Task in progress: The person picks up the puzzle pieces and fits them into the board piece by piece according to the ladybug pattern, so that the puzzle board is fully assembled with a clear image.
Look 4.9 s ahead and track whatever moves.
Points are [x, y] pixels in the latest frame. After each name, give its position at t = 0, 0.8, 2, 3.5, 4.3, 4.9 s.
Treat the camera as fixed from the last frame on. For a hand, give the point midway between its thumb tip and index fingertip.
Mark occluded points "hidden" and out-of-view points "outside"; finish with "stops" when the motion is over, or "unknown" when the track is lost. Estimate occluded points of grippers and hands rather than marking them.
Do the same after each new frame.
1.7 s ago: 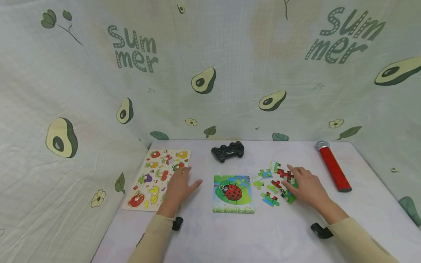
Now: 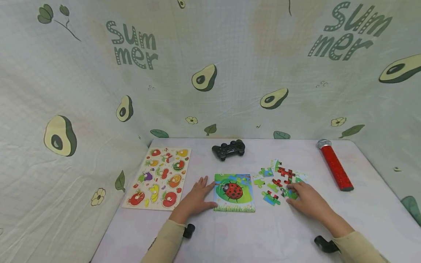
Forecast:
green corner jigsaw piece: [291, 194] [289, 190] [277, 183] [258, 181] [238, 180] [224, 179]
right hand: [291, 197] [290, 193] [282, 183] [259, 181] [241, 181] [230, 181]

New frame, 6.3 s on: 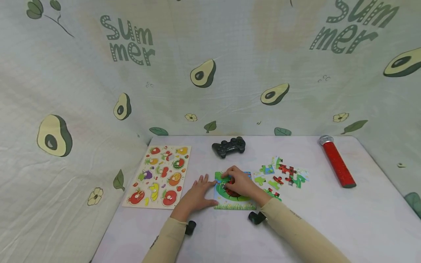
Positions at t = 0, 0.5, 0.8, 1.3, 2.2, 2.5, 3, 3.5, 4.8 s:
right hand: [224, 184] [223, 183] [224, 182] [224, 182] [229, 181] [235, 181] [249, 179] [267, 177] [274, 198]

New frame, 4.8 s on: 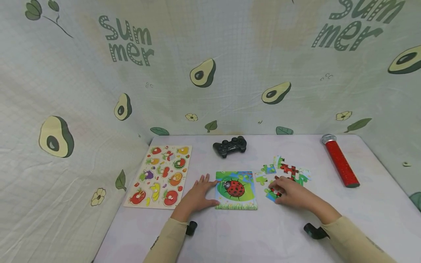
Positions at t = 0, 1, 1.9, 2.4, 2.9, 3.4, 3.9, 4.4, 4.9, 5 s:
blue, green and red jigsaw piece: [273, 195] [275, 191] [269, 183] [264, 183] [251, 179] [237, 178] [234, 177] stops
right hand: [275, 199] [277, 190] [275, 182] [268, 183] [256, 180] [242, 179] [236, 179] [235, 179] [235, 183] [234, 183]

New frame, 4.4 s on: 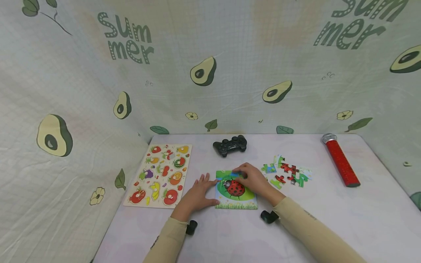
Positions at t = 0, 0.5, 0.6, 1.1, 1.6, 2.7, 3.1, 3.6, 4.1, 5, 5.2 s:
right hand: [235, 178] [235, 182] [235, 182] [234, 182] [236, 181] [264, 180] [274, 179] [285, 179] [298, 177] [307, 179] [305, 180]

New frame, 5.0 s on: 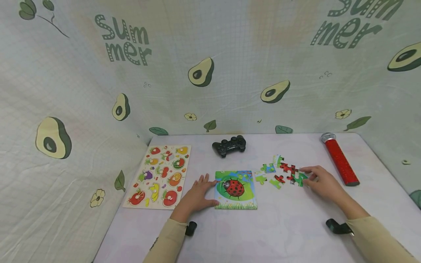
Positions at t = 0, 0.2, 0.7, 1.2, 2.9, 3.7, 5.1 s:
blue and green corner jigsaw piece: [268, 168] [268, 168] [268, 168] [268, 168] [271, 169] [264, 169] [246, 177]
right hand: [306, 179] [304, 179] [291, 175] [276, 168] [275, 166] [267, 168] [247, 176]

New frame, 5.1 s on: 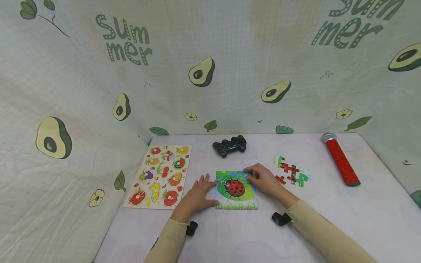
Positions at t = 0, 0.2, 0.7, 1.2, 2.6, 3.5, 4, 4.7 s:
right hand: [248, 176] [246, 179] [246, 181] [246, 180] [279, 180] [292, 179] [306, 180] [309, 181]

